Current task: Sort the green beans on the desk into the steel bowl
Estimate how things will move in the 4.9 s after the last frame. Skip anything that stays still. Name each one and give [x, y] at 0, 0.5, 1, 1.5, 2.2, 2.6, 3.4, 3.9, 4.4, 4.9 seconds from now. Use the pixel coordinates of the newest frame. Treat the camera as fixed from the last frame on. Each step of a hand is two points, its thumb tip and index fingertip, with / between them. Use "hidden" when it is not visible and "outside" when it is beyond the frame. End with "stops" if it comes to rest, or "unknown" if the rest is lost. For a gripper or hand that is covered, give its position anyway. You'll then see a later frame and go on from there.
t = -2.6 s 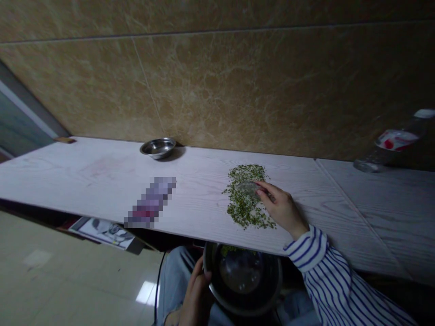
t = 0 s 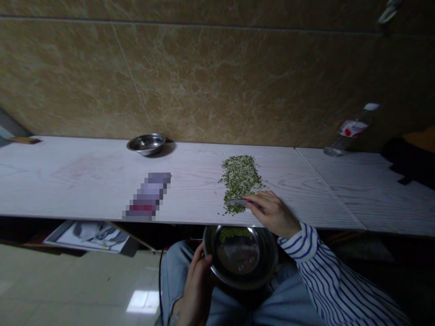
small knife: [242, 201] [240, 204] [239, 206] [234, 211] [235, 207] [236, 211] [239, 216] [242, 215] [241, 219] [237, 214]
right hand: [249, 203]/[242, 199] [247, 207]/[239, 202] [248, 210]/[240, 204] [242, 217]/[233, 210] [243, 215]/[235, 208] [245, 219]/[236, 210] [248, 225]/[237, 214] [252, 224]/[242, 214] [251, 227]/[241, 217] [246, 222]/[238, 213]

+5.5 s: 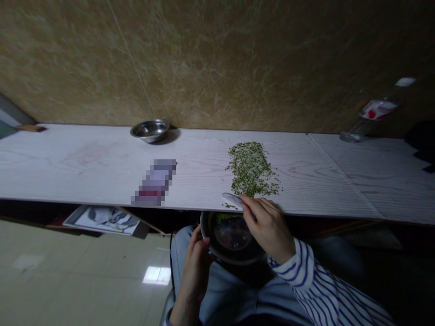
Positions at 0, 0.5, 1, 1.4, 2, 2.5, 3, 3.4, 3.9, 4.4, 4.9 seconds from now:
large steel bowl: [235, 235] [236, 237] [245, 241] [244, 240] [248, 242] stops
small knife: [237, 200] [234, 211] [258, 202] [251, 192] [268, 185] [262, 190] [267, 192] [259, 197] [260, 200] stops
left hand: [208, 236]/[208, 222] [209, 237]/[208, 221] [218, 238]/[215, 224] [216, 236]/[215, 223] [220, 237]/[217, 224] stops
right hand: [245, 206]/[238, 198] [244, 218]/[235, 211] [268, 207]/[260, 200] [260, 196]/[253, 190] [276, 189]/[268, 182] [271, 196]/[263, 189] [275, 198]/[267, 190] [269, 203]/[261, 197] [271, 206]/[263, 198] stops

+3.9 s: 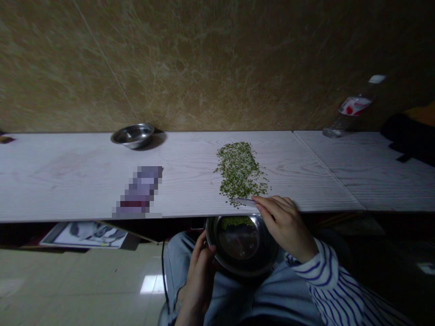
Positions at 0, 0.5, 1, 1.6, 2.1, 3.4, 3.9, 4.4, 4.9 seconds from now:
small knife: [249, 201] [250, 201] [249, 201] [244, 200] [236, 209] [240, 190] [250, 180] [252, 185] [246, 195]
right hand: [259, 206]/[251, 199] [261, 207]/[253, 200] [261, 207]/[252, 199] [253, 205]/[246, 198] [247, 212]/[238, 206] [249, 194]/[242, 188] [258, 185]/[251, 178] [257, 189]/[251, 183] [257, 199]/[249, 193]

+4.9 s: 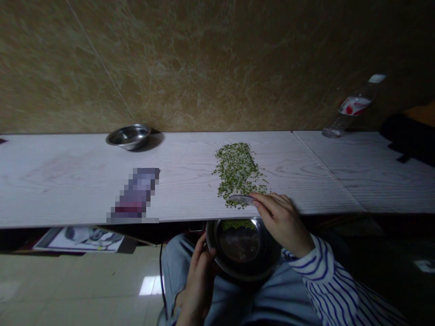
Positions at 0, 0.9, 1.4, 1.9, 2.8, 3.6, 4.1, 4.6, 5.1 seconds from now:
small knife: [245, 198] [258, 206] [263, 209] [265, 209] [257, 210] [248, 207] [237, 214] [247, 206] [241, 197]
right hand: [256, 203]/[248, 196] [268, 211]/[260, 203] [276, 214]/[267, 207] [276, 214]/[268, 206] [268, 216]/[259, 207] [257, 213]/[250, 205] [251, 219]/[241, 212] [259, 211]/[250, 204] [252, 201]/[243, 193]

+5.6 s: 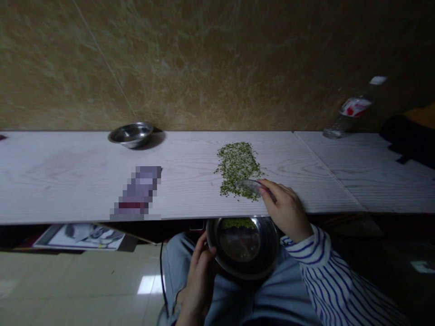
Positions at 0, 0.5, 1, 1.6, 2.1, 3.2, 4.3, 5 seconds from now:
small knife: [255, 186] [247, 195] [251, 195] [252, 200] [252, 202] [250, 200] [241, 215] [220, 194]
right hand: [263, 190]/[255, 182] [257, 200]/[249, 192] [260, 199]/[252, 191] [261, 204]/[253, 196] [262, 206]/[253, 198] [261, 205]/[252, 197] [255, 219]/[246, 212] [227, 200]/[222, 192]

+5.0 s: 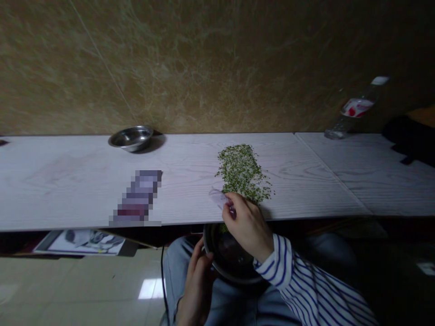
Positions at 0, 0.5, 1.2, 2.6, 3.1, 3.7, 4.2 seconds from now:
small knife: [222, 198] [243, 191] [244, 183] [240, 201] [240, 201] [243, 197] [242, 198]
right hand: [229, 204]/[223, 196] [249, 196]/[245, 187] [251, 187]/[245, 181] [251, 206]/[244, 201] stops

